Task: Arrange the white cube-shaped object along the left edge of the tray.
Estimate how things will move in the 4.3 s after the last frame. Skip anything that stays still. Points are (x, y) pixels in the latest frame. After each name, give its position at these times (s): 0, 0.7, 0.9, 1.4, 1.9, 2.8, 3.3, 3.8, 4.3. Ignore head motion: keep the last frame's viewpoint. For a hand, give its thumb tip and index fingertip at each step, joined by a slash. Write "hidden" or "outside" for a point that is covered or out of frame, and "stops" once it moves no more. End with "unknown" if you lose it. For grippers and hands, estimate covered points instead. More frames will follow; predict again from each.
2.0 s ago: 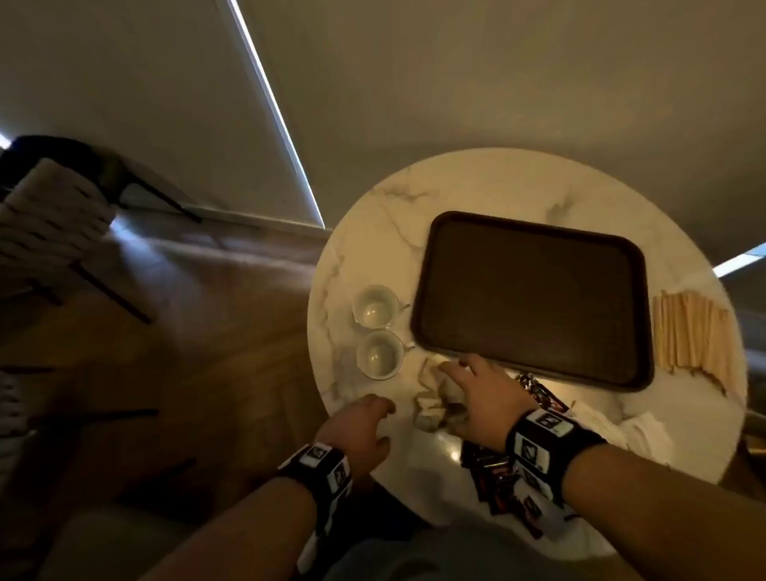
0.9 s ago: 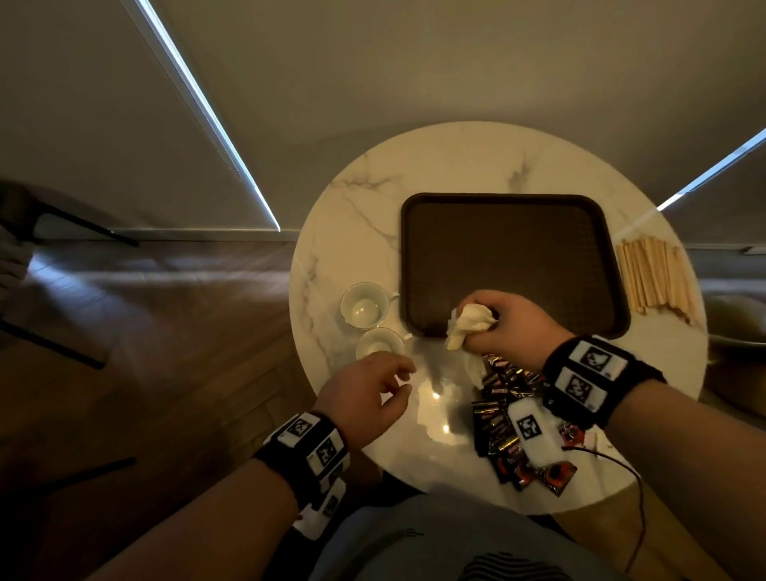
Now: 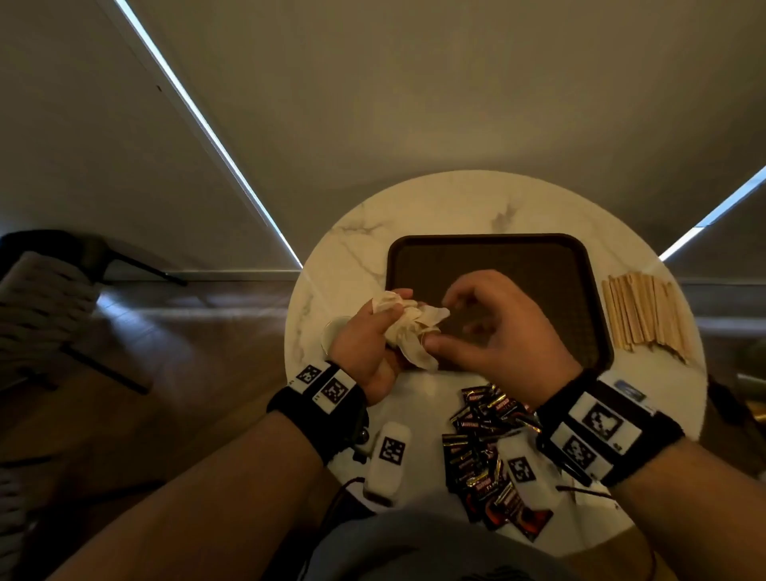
bunch of white tea bags: (409, 326) (364, 258) (369, 257) (366, 240) (366, 219) (349, 240) (348, 218) (358, 216) (355, 218)
white tea bag: hidden (373, 230) (365, 215) (376, 167) (368, 206) (395, 230) (371, 204) stops
white tea bag: hidden hidden hidden hidden hidden hidden hidden (382, 212) (388, 189)
left hand: (397, 307)/(410, 294) (369, 233)/(380, 242) (385, 247)/(384, 250) (375, 242)/(372, 235) (382, 220)/(381, 218) (358, 245)/(358, 233) (364, 228)/(356, 210) (375, 220)/(369, 207) (371, 220)/(364, 210)
right hand: (428, 346)/(442, 303) (391, 239)/(388, 235) (387, 216)/(383, 215) (414, 182)/(408, 180) (383, 220)/(385, 210) (410, 251)/(410, 244) (383, 212)/(385, 230) (381, 220)/(389, 223) (393, 199)/(394, 195)

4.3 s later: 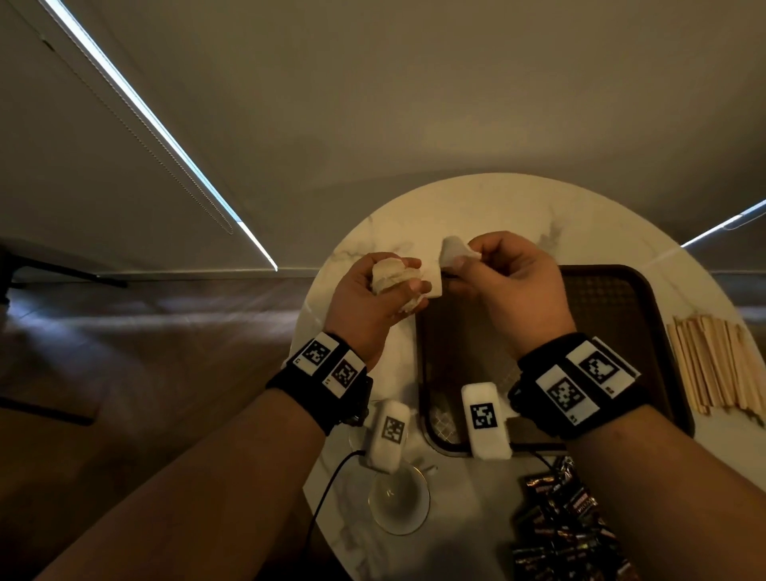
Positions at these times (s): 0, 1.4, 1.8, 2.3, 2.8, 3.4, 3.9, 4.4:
bunch of white tea bags: (394, 279) (372, 282) (376, 287) (401, 279) (425, 290) (389, 276) (374, 291) (378, 299)
white tea bag: (457, 253) (434, 301) (432, 301) hidden hidden (433, 297) stops
white tea bag: hidden hidden hidden (428, 291) (452, 287) (460, 270) (435, 323) (435, 320)
left hand: (418, 284)/(406, 267) (385, 284)/(381, 276) (380, 293)/(384, 276) (403, 279)/(413, 261) (456, 280)/(452, 285) (410, 279)/(410, 275) (396, 288)/(389, 277) (384, 298)/(387, 284)
right hand: (460, 262)/(462, 257) (432, 309)/(440, 304) (443, 304)/(448, 285) (437, 301)/(436, 292) (455, 277)/(451, 274) (473, 254)/(472, 252) (438, 307)/(440, 311) (450, 313)/(451, 301)

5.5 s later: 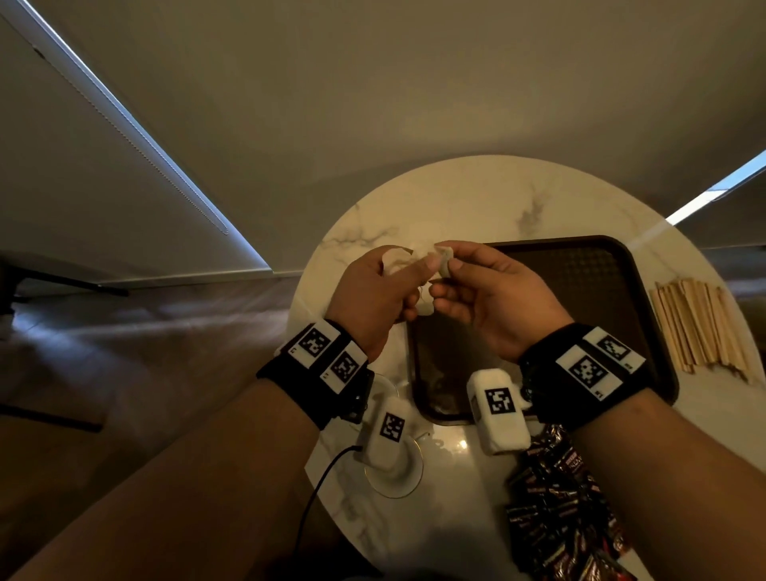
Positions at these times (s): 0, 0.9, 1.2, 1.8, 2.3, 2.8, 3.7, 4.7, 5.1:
bunch of white tea bags: (397, 264) (370, 252) (425, 252) (413, 263) (407, 258) (404, 254) (358, 276) (405, 281) (419, 281)
white tea bag: (442, 259) (477, 266) (474, 246) (441, 287) (436, 271) (435, 266) (424, 313) stops
white tea bag: hidden hidden hidden hidden hidden hidden hidden (465, 281) (461, 266)
left hand: (431, 260)/(423, 268) (395, 233)/(394, 255) (467, 250)/(452, 259) (442, 278)/(433, 272) (438, 264)/(425, 266) (429, 259)/(423, 261) (362, 287)/(368, 266) (417, 264)/(419, 265) (453, 281)/(448, 278)
right hand: (452, 263)/(436, 248) (488, 260)/(495, 256) (491, 250)/(487, 221) (467, 282)/(457, 274) (460, 279)/(463, 209) (441, 276)/(439, 270) (434, 311)/(439, 300) (476, 274)/(474, 265) (470, 267)/(469, 256)

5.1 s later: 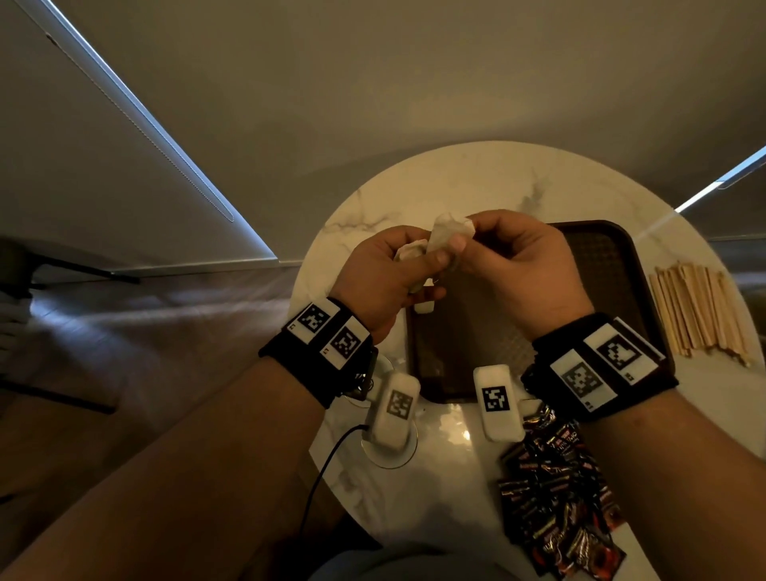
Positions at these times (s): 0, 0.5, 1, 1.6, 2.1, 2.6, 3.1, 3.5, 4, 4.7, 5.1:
bunch of white tea bags: (412, 255) (372, 255) (364, 258) (375, 260) (382, 267) (399, 266) (378, 269) (364, 267) (364, 271) (404, 270) hidden
white tea bag: (449, 236) (441, 290) (423, 308) stops
white tea bag: hidden hidden hidden hidden hidden (432, 262) (452, 286) (429, 328) stops
left hand: (445, 256)/(440, 253) (383, 269)/(383, 250) (367, 267)/(377, 252) (385, 273)/(382, 254) (385, 278)/(387, 262) (425, 272)/(427, 265) (387, 284)/(391, 262) (369, 267)/(374, 261) (360, 279)/(376, 266) (436, 300)/(423, 279) (428, 286)/(426, 278)
right hand: (459, 239)/(459, 229) (449, 281)/(447, 282) (430, 303)/(436, 300) (441, 307)/(434, 289) (442, 290)/(437, 269) (440, 248)/(438, 247) (456, 286)/(451, 281) (431, 325)/(434, 327) (438, 328)/(440, 323) (427, 282)/(426, 275) (456, 267)/(450, 261)

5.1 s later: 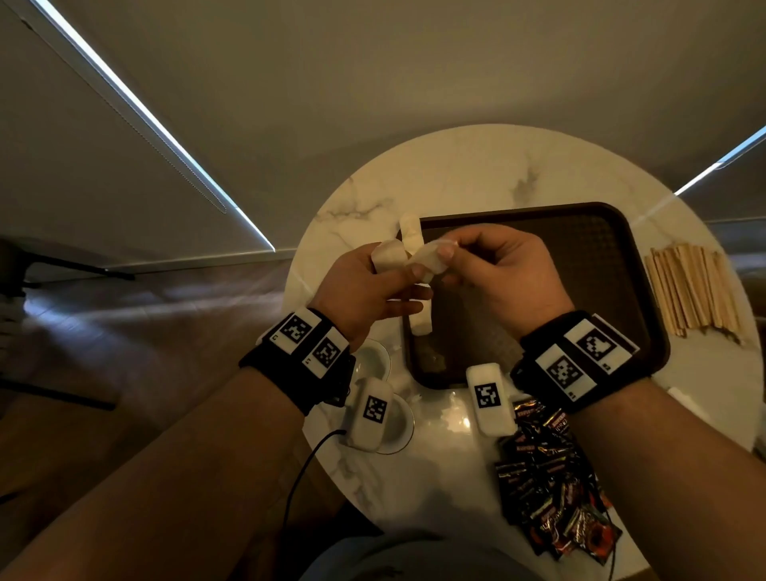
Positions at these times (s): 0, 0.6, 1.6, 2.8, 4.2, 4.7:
white tea bag: (432, 258) (428, 252) (422, 333) (420, 326) stops
white tea bag: (388, 256) (393, 241) (360, 264) (433, 258) (422, 351) (422, 351)
left hand: (419, 269)/(417, 262) (425, 250)/(418, 253) (363, 271)/(365, 264) (423, 245)/(424, 246) (402, 290)/(404, 289) (400, 279)/(406, 272)
right hand: (447, 248)/(441, 243) (434, 257)/(434, 244) (430, 328)/(432, 327) (438, 266)/(439, 262) (449, 324)/(441, 316) (444, 294)/(431, 279)

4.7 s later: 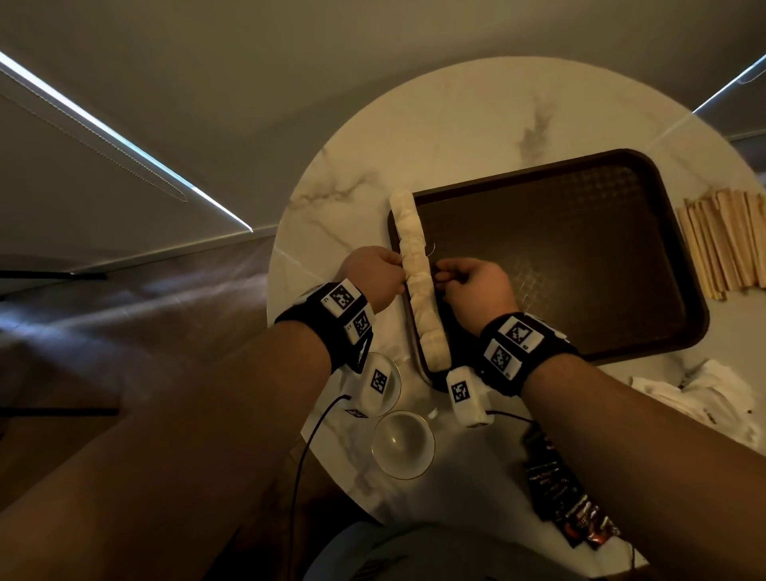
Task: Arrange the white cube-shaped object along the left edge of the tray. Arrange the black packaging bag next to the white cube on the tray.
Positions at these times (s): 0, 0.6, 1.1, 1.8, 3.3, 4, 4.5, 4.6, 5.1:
bunch of black packets: (563, 491) (563, 491) (563, 491) (563, 491) (574, 434) (565, 436) (572, 460) (562, 451) (546, 423)
left hand: (399, 275)/(405, 264) (395, 263)/(395, 244) (396, 260)/(395, 237) (397, 251)/(394, 206) (582, 518)/(553, 468) (537, 487)/(533, 463) (559, 477)/(557, 449) (563, 464)/(557, 436) (560, 383)/(505, 348)
right hand: (451, 284)/(434, 266) (444, 247)/(433, 231) (437, 235)/(425, 221) (433, 235)/(420, 215) (591, 507)/(573, 480) (603, 477)/(582, 454) (591, 466)/(568, 399) (582, 440)/(556, 396) (556, 419)/(540, 378)

